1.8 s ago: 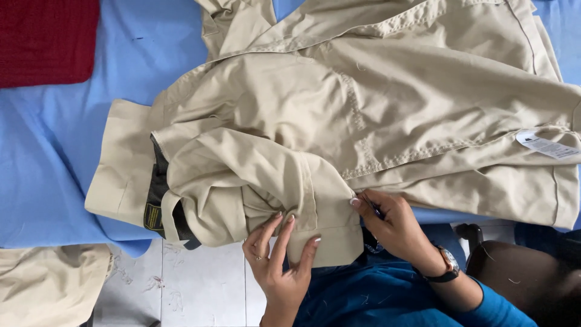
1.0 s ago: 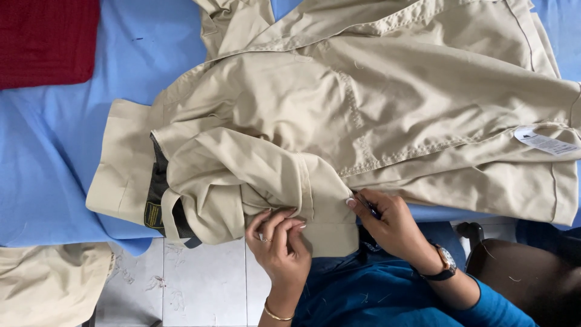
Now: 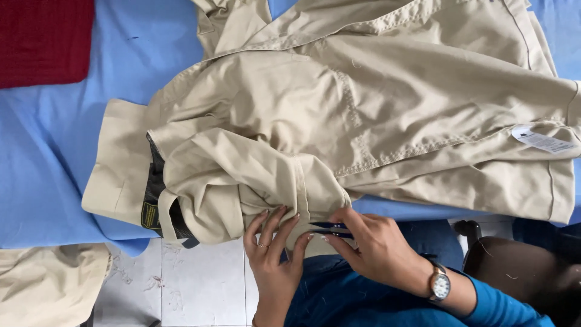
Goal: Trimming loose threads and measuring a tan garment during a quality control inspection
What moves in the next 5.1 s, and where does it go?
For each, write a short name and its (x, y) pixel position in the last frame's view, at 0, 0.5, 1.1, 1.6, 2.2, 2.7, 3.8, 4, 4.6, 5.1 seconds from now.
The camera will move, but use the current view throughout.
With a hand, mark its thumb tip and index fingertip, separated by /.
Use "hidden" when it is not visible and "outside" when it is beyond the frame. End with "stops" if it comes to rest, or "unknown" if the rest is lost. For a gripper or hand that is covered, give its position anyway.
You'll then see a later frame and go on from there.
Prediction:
black thread snips with blue patterned lanyard: (332, 229) (316, 223) (317, 233) (314, 232) (310, 233) (308, 236) (353, 214) (359, 213) (356, 218) (346, 208)
left hand: (309, 230)/(299, 219) (306, 229)/(297, 218) (299, 228)/(299, 228) (290, 232)/(296, 231) (286, 234)/(287, 231) (284, 236)/(286, 232) (316, 263)/(323, 268) (292, 277)/(294, 279) (324, 254)/(326, 234) (273, 226)/(290, 219)
right hand: (327, 239)/(334, 222) (316, 229)/(324, 222) (316, 238)/(323, 227) (315, 240)/(322, 227) (314, 240)/(321, 228) (309, 242)/(317, 231) (340, 215)/(345, 221) (342, 213)/(350, 224) (339, 217)/(327, 215) (325, 208)/(317, 205)

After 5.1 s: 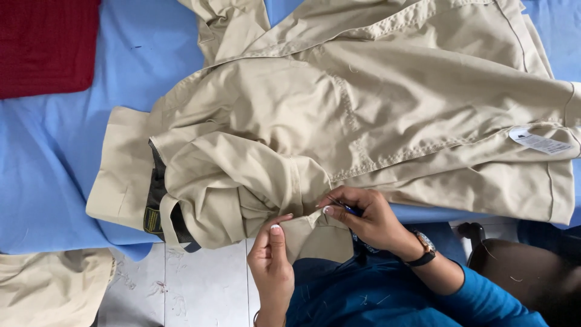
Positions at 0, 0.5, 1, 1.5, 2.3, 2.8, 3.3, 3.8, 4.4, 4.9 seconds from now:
black thread snips with blue patterned lanyard: (347, 208) (348, 202) (360, 218) (407, 175) (367, 210) (353, 252) (400, 176) (395, 169) stops
left hand: (275, 227)/(292, 220) (277, 224)/(285, 215) (286, 225)/(290, 215) (277, 226)/(282, 219) (333, 260)/(333, 260) (284, 254)/(286, 264) (148, 293)/(154, 314) (160, 268)/(148, 250) (169, 253)/(155, 247) (239, 195)/(237, 193)
right hand: (327, 208)/(319, 206) (326, 200)/(322, 191) (327, 222)/(318, 204) (384, 159)/(389, 197) (339, 216)/(350, 219) (324, 252)/(354, 260) (377, 169)/(373, 159) (373, 169)/(377, 148) stops

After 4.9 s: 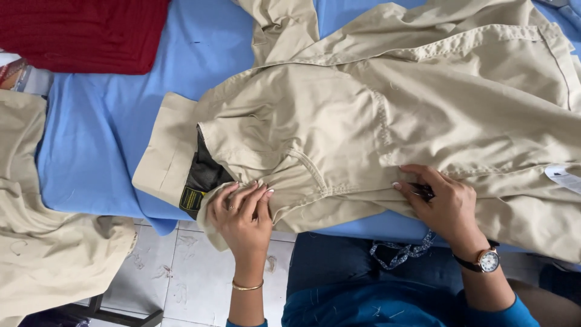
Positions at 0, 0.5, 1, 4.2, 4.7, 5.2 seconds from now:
tan long-sleeved shirt: (366, 138) (364, 136) (365, 137) (391, 120) (392, 114) (380, 113)
black thread snips with blue patterned lanyard: (421, 191) (420, 189) (420, 191) outside outside outside
left hand: (268, 189)/(266, 188) (261, 299)/(272, 298) (313, 215)/(303, 205) (358, 178)/(352, 159) (524, 212)/(520, 187) (546, 184)/(546, 174)
right hand: (399, 185)/(405, 169) (397, 184)/(404, 167) (397, 186)/(405, 168) (576, 202)/outside (575, 201)/(573, 185) (561, 191)/(568, 193)

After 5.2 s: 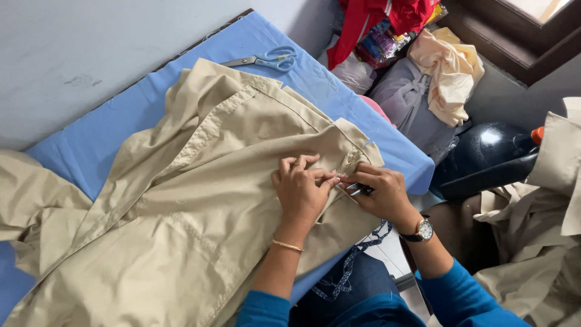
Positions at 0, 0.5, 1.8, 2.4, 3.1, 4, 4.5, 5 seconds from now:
tan long-sleeved shirt: (182, 236) (185, 237) (184, 235) (184, 238) (183, 239) (187, 261) stops
black thread snips with blue patterned lanyard: (360, 189) (358, 189) (348, 177) (350, 176) (345, 180) (227, 280) outside outside
left hand: (336, 183)/(331, 177) (328, 174)/(321, 178) (332, 178)/(326, 180) (330, 177)/(324, 179) (318, 169)/(317, 173) outside outside outside

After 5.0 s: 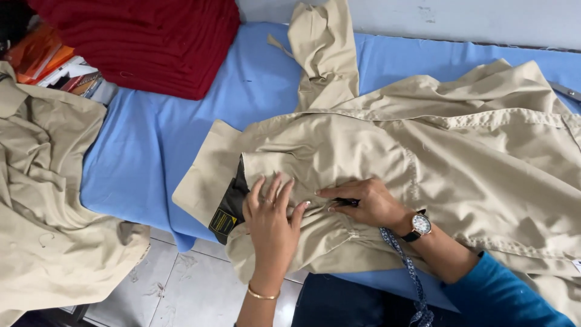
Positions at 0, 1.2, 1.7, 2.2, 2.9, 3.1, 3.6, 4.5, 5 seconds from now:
tan long-sleeved shirt: (392, 188) (394, 187) (397, 186) (399, 186) (405, 182) (409, 182) (400, 180) (393, 182) (393, 182)
black thread snips with blue patterned lanyard: (343, 202) (344, 202) (347, 202) (406, 162) (466, 135) (469, 136) (438, 148) (310, 180) (325, 174)
left hand: (306, 206)/(291, 186) (274, 184)/(277, 194) (231, 254)/(247, 271) (258, 294)/(258, 273) (276, 191)/(275, 186) (261, 195)/(265, 197) (250, 208)/(249, 233) (282, 198)/(280, 212) (275, 183)/(264, 174)
right hand: (328, 208)/(319, 194) (328, 206)/(324, 197) (333, 207)/(326, 195) (379, 166)/(377, 154) (451, 135)/(452, 141) (450, 133)/(448, 135) (419, 148)/(432, 149) (303, 186)/(303, 158) (317, 193)/(317, 153)

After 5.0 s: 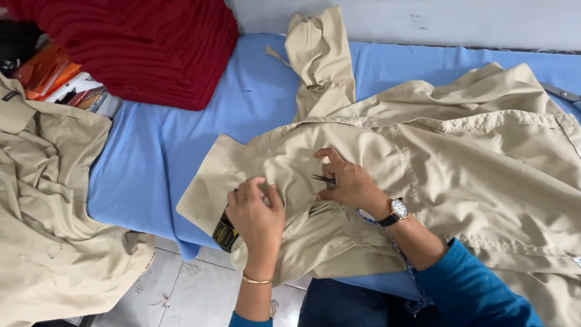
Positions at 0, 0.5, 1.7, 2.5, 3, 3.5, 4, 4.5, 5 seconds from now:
black thread snips with blue patterned lanyard: (326, 180) (332, 175) (339, 181) (339, 181) (339, 181) (260, 160) (255, 168) (270, 151) (286, 141)
left hand: (276, 190)/(266, 182) (312, 189)/(309, 188) (316, 187)/(314, 185) (285, 301)/(291, 288) (251, 169)/(246, 171) (242, 164)/(239, 171) (244, 164)/(240, 170) (214, 169)/(220, 173) (168, 265)/(153, 275)
right hand: (318, 199)/(317, 160) (323, 198)/(317, 165) (327, 197)/(328, 195) (325, 197)/(329, 194) (323, 196)/(325, 193) (259, 169)/(263, 161) (257, 174)/(264, 168) (268, 154)/(271, 157) (283, 135)/(285, 145)

